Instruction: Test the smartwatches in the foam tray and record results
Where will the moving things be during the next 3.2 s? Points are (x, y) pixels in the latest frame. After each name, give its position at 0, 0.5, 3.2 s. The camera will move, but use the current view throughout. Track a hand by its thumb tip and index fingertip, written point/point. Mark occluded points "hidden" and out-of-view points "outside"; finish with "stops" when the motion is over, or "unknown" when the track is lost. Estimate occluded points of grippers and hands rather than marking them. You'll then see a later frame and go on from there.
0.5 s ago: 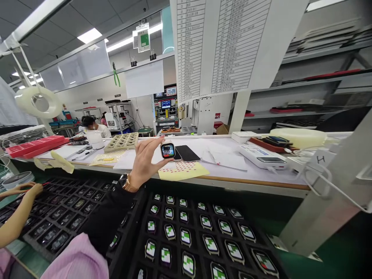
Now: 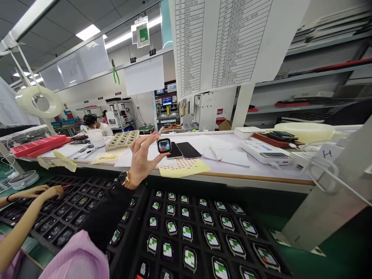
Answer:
smartwatch with colourful screen: (164, 145) (168, 146) (194, 180)
left hand: (167, 153)/(157, 134) (170, 154)/(162, 135) (193, 185)/(197, 171)

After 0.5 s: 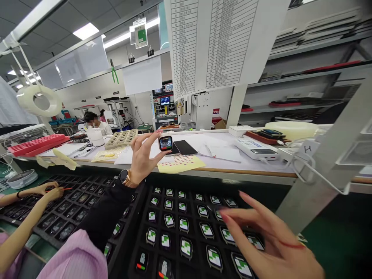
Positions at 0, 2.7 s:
smartwatch with colourful screen: (166, 143) (190, 173)
left hand: (168, 150)/(160, 132) (189, 177)/(192, 165)
right hand: (229, 214)/(234, 195) (299, 243)/(300, 244)

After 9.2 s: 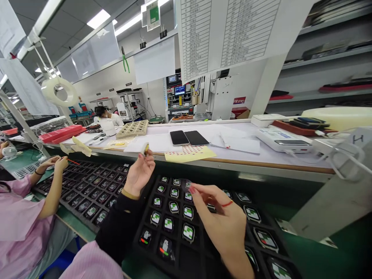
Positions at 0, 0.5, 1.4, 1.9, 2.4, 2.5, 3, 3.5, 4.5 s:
smartwatch with colourful screen: (146, 149) (161, 151) (161, 152) (162, 153) (160, 154) (159, 154) (160, 155) (162, 156) (200, 173)
clear protective screen film: (187, 185) (199, 188) (204, 190) (203, 189) (202, 189) (201, 190) (201, 189) (201, 189) (222, 186)
left hand: (146, 153)/(155, 149) (163, 158)/(160, 144) (163, 157)/(162, 143) (167, 158)/(160, 145) (166, 160)/(158, 146) (163, 160)/(159, 147) (164, 162)/(160, 148) (166, 163)/(162, 149) (201, 180)/(203, 163)
right hand: (193, 190)/(189, 188) (208, 194)/(204, 191) (212, 196)/(210, 191) (211, 196)/(210, 192) (209, 195)/(205, 193) (208, 195)/(204, 192) (208, 194)/(205, 191) (209, 194)/(205, 191) (220, 190)/(221, 193)

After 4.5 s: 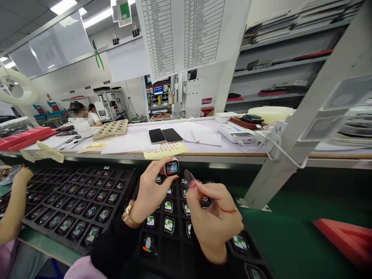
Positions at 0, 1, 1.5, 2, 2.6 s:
smartwatch with colourful screen: (172, 167) (157, 171) (157, 170) (158, 171) (160, 171)
clear protective screen film: (189, 177) hidden hidden (175, 184) (161, 176)
left hand: (174, 174)/(173, 158) (160, 178)/(157, 163) (160, 178)/(156, 162) (161, 177)/(158, 161) (161, 178)/(161, 163)

